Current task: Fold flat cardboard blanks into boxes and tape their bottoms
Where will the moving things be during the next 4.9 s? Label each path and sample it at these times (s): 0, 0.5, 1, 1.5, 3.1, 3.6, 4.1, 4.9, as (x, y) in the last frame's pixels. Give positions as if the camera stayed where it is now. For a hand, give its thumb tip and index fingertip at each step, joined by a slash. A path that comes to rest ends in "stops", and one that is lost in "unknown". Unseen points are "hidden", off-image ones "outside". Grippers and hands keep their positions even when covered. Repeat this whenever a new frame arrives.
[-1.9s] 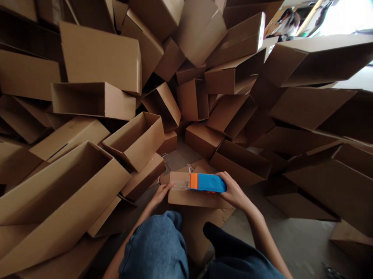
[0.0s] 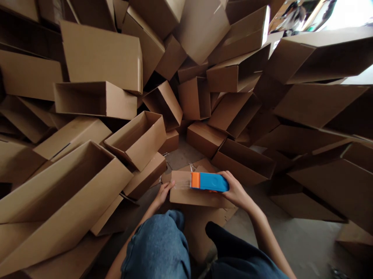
left hand: (174, 181)/(175, 189) (173, 180)/(175, 188) (174, 180)/(174, 188) (173, 180)/(170, 188) (172, 189)/(169, 193) (172, 180)/(169, 190) (173, 181)/(168, 190) (171, 184)/(167, 191)

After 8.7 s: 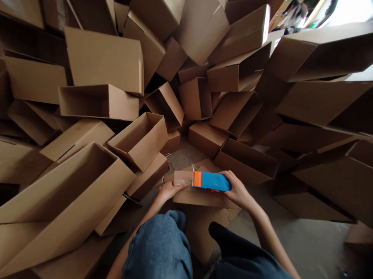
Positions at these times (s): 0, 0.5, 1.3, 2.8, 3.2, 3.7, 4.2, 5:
right hand: (221, 187)/(217, 177) (221, 187)/(217, 177) (222, 187)/(218, 178) (219, 187)/(215, 177) (219, 188)/(215, 177) (222, 191)/(217, 179) (222, 191)/(218, 180) (230, 193)/(220, 180)

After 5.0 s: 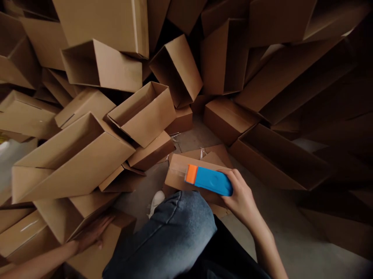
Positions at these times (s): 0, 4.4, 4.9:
blue and orange tape dispenser: (209, 180) (204, 172) (206, 172)
right hand: (226, 191)/(217, 174) (219, 180)/(213, 170) (219, 182)/(215, 171)

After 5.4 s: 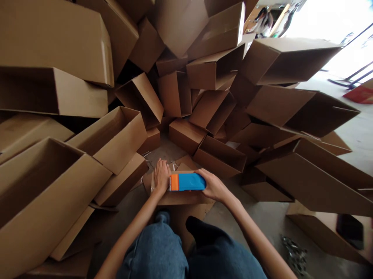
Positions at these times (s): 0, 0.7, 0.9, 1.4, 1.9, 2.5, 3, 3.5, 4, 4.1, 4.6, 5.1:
blue and orange tape dispenser: (187, 182) (235, 187) (263, 197) (270, 192) (261, 190) (252, 188) (245, 189) (237, 188) (226, 188) (223, 188) (217, 192) (218, 195)
left hand: (166, 166)/(167, 163) (166, 165)/(167, 166) (167, 166)/(168, 166) (167, 165)/(167, 167) (171, 165)/(170, 169) (171, 165)/(171, 169) (172, 166)/(171, 170) (171, 165)/(170, 170) (171, 165)/(170, 170) (172, 165)/(171, 170) (177, 169)/(173, 174) (175, 171)/(173, 175)
right hand: (200, 186)/(194, 177) (246, 191)/(237, 178) (275, 202)/(265, 187) (293, 203)/(278, 185) unknown

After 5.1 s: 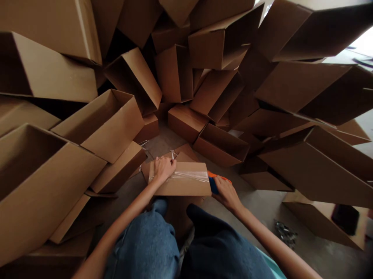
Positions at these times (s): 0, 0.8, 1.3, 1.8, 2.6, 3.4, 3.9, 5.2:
blue and orange tape dispenser: (214, 184) (209, 167) (207, 176) (208, 178) stops
small cardboard box with clear tape: (180, 178) (176, 179) (178, 182) (178, 182) (178, 183) stops
left hand: (172, 161)/(170, 164) (168, 159)/(167, 163) (172, 162)/(170, 166) (171, 162)/(170, 165) (178, 161)/(178, 161) (184, 166)/(182, 168) stops
right hand: (211, 191)/(209, 183) (210, 170)/(211, 164) (213, 181)/(206, 172) (180, 165)/(179, 158) (185, 165)/(184, 158) (186, 166)/(185, 169) stops

